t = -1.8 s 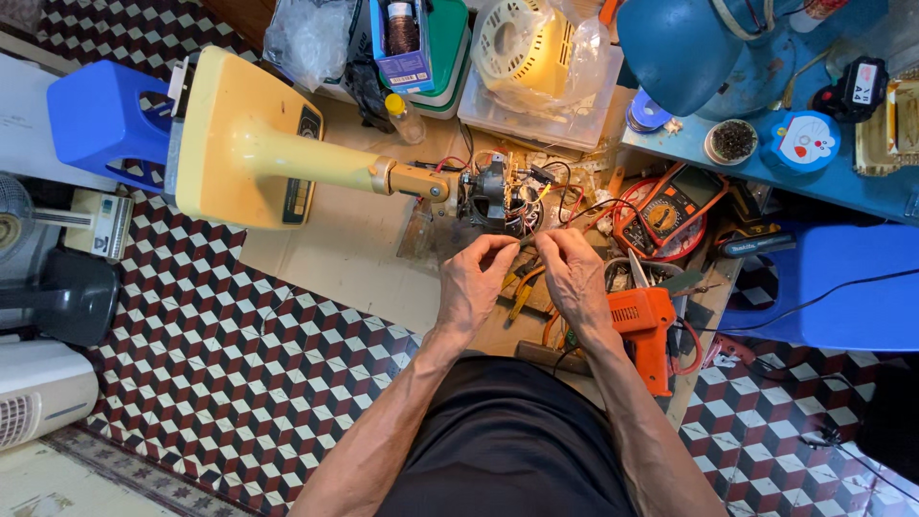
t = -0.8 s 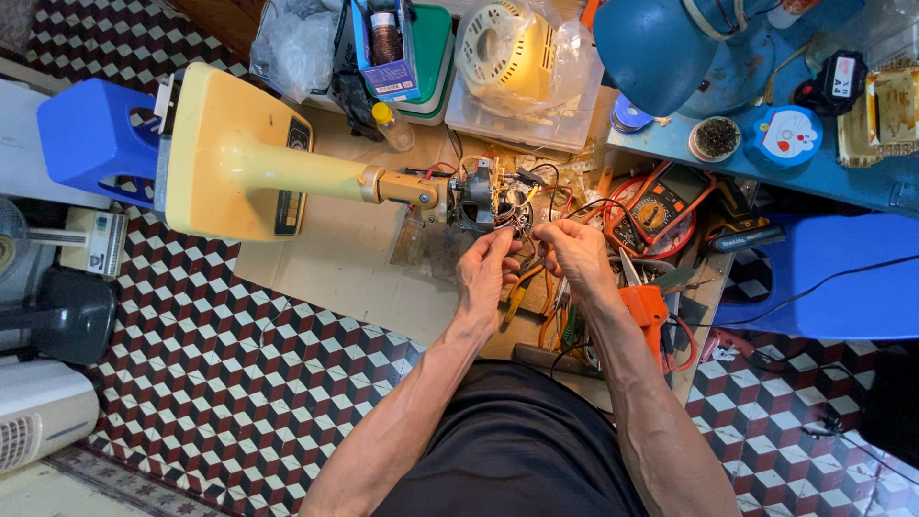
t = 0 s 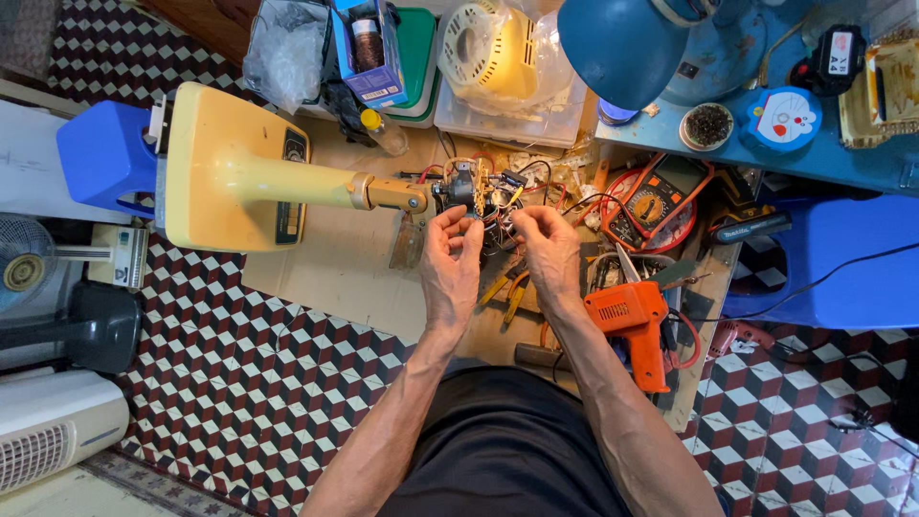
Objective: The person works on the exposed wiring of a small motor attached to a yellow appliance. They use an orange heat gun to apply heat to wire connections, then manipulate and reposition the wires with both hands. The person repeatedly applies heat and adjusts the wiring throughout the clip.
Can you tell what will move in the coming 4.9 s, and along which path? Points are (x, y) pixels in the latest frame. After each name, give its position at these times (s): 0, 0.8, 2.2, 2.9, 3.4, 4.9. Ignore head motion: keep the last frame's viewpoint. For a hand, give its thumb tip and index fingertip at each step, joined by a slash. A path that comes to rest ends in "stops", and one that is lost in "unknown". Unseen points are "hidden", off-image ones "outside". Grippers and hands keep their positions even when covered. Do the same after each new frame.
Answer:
bundle of thin motor wires: (497, 223) (476, 212) (470, 203) (464, 218) (462, 216) (467, 228)
left hand: (478, 226)/(466, 213) (456, 218)/(460, 211) (453, 206)/(449, 185) (443, 216)/(450, 208) (445, 216)/(453, 210) (448, 220)/(446, 220)
right hand: (519, 215)/(515, 217) (484, 208)/(492, 207) (479, 198)/(478, 210) (473, 207)/(474, 214) (473, 203)/(472, 214) (487, 244)/(484, 248)

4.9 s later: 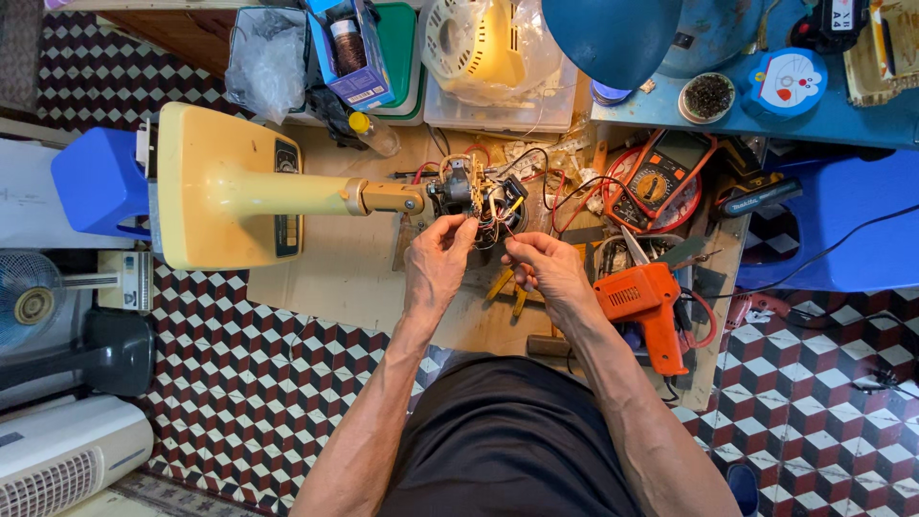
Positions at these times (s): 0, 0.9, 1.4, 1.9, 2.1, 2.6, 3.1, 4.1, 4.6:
black box capacitor: (514, 190) (514, 190) (514, 190) (514, 190) (514, 190) (514, 190) (513, 198) (507, 175) (493, 178)
bundle of thin motor wires: (491, 227) (492, 212) (470, 203) (459, 192) (456, 198) (454, 204) (460, 213) (451, 213) (454, 209)
left hand: (473, 222)/(469, 222) (480, 237)/(471, 218) (464, 220)/(454, 214) (448, 198)/(431, 198) (443, 197)/(424, 190) (437, 204)/(427, 198) (433, 222)/(429, 211) (450, 235)/(441, 217) (446, 232)/(443, 213)
right hand: (512, 242)/(509, 245) (525, 215)/(528, 206) (480, 195)/(492, 198) (472, 191)/(479, 199) (472, 200)/(478, 209) (471, 209)/(469, 216) (498, 182)/(493, 182) (487, 169)/(486, 151) (492, 165)/(485, 155)

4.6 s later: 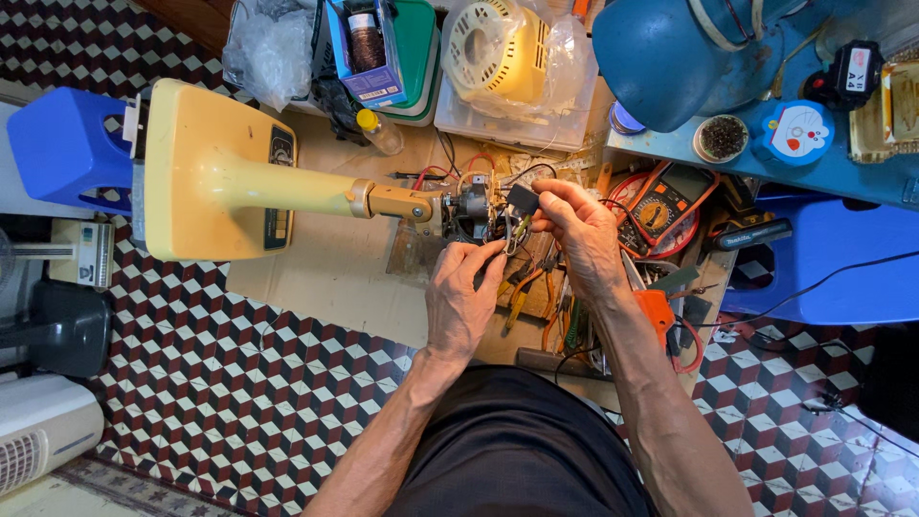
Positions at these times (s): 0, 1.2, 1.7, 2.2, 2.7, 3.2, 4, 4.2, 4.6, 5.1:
black box capacitor: (523, 200) (519, 200) (533, 202) (548, 214) (550, 219) (545, 224) (534, 205) stops
left hand: (502, 260)/(499, 242) (509, 264)/(497, 241) (507, 262)/(497, 241) (509, 263)/(501, 244) (507, 263)/(503, 243) (504, 265)/(502, 243) (492, 256)/(478, 240) (493, 252)/(496, 250) (504, 241)/(510, 245) (500, 240)/(504, 241)
right hand: (548, 198)/(536, 185) (544, 191)/(531, 185) (559, 200)/(548, 190) (572, 217)/(563, 207) (572, 224)/(566, 213) (563, 228)/(559, 215) (525, 280)/(524, 265) (509, 282)/(508, 265) (532, 273)/(527, 255) (541, 256)/(541, 242)

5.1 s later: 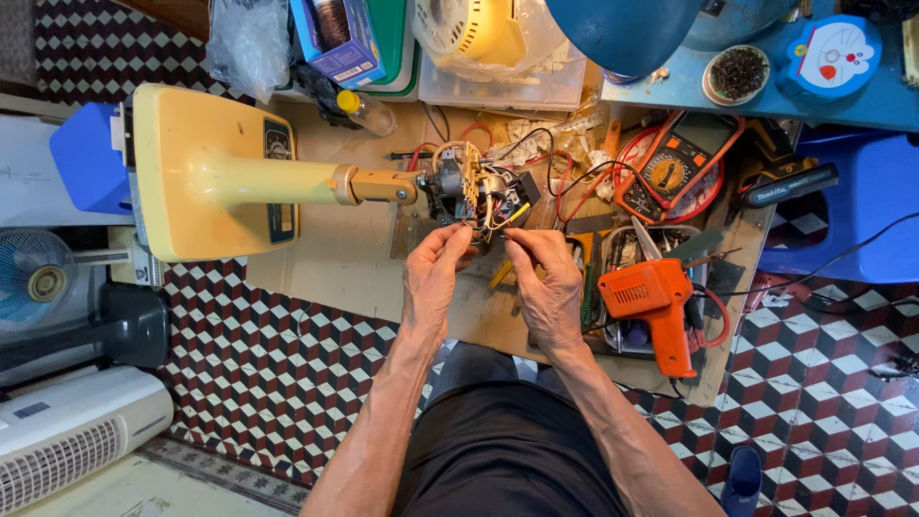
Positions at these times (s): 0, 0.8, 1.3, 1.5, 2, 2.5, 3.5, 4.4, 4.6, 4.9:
orange soldering gun: (652, 297) (652, 297) (652, 297) (652, 297) (652, 297) (652, 297) (652, 297) (680, 322) (708, 339) (698, 322)
bundle of thin motor wires: (485, 224) (436, 214) (438, 203) (441, 203) (446, 205) (453, 207) (481, 219) (495, 244) (507, 251) (501, 240)
left hand: (463, 231)/(474, 230) (412, 221)/(439, 224) (408, 223)/(420, 211) (397, 222)/(407, 215) (421, 217)/(432, 210) (436, 217)/(445, 214) (473, 230)/(479, 230) (482, 251)/(486, 245) (499, 260)/(501, 251) (480, 244)/(483, 235)
right hand: (508, 246)/(507, 230) (451, 244)/(456, 235) (443, 226)/(440, 219) (446, 217)/(444, 214) (466, 216)/(461, 213) (464, 221)/(465, 216) (502, 229)/(496, 214) (677, 365)/(726, 341) (722, 367)/(799, 343) (554, 253)/(552, 232)

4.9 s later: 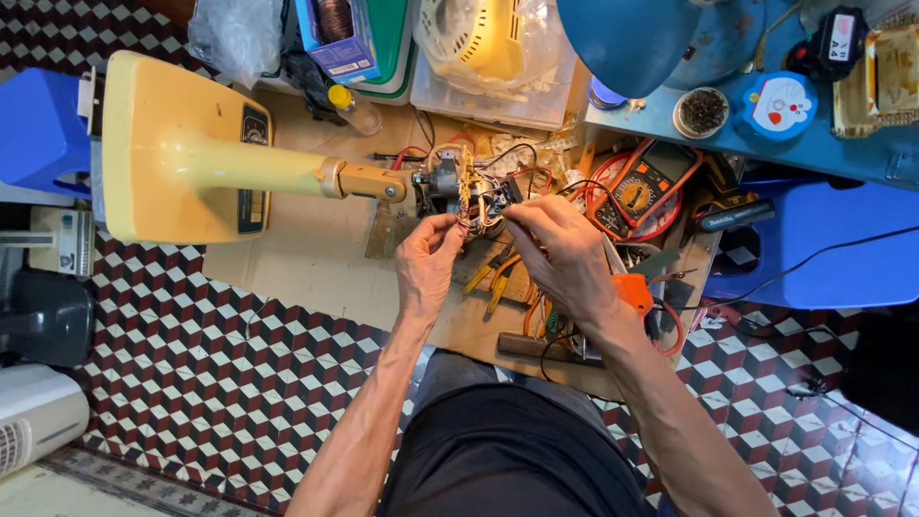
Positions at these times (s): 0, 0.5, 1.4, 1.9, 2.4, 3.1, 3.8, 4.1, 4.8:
orange soldering gun: (632, 296) (632, 296) (632, 296) (607, 295) (601, 290) (601, 290) (606, 297) (607, 293) (604, 276)
bundle of thin motor wires: (475, 221) (460, 208) (470, 205) (470, 214) (463, 209) (461, 205) (467, 213) stops
right hand: (513, 229)/(513, 214) (473, 208)/(468, 193) (496, 169)/(494, 162) (598, 325)/(640, 301) (474, 211)/(467, 197) (464, 195)/(469, 194) (590, 339)/(640, 312) (603, 328)/(640, 305) (542, 297)/(546, 278)

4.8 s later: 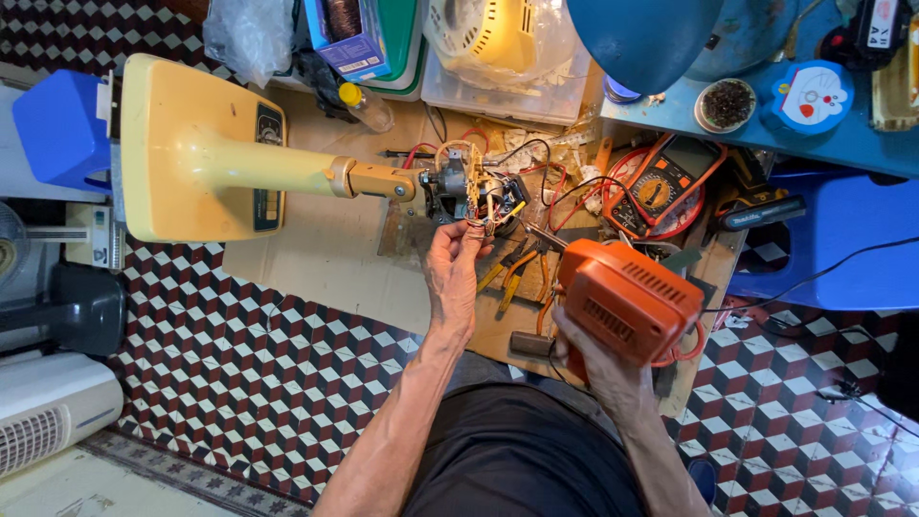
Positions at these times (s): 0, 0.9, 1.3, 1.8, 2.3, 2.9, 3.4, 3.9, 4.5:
orange soldering gun: (627, 299) (580, 262) (580, 256) (578, 251) (577, 250) (762, 220) (801, 185) (753, 190) (659, 259)
right hand: (559, 316)/(564, 295) (530, 288)/(531, 285) (530, 286)/(533, 282) (528, 279)/(529, 289) (528, 279)/(529, 281) (674, 223)/(683, 207) (721, 187)/(732, 183) (688, 197)/(695, 192) (595, 276)/(604, 254)

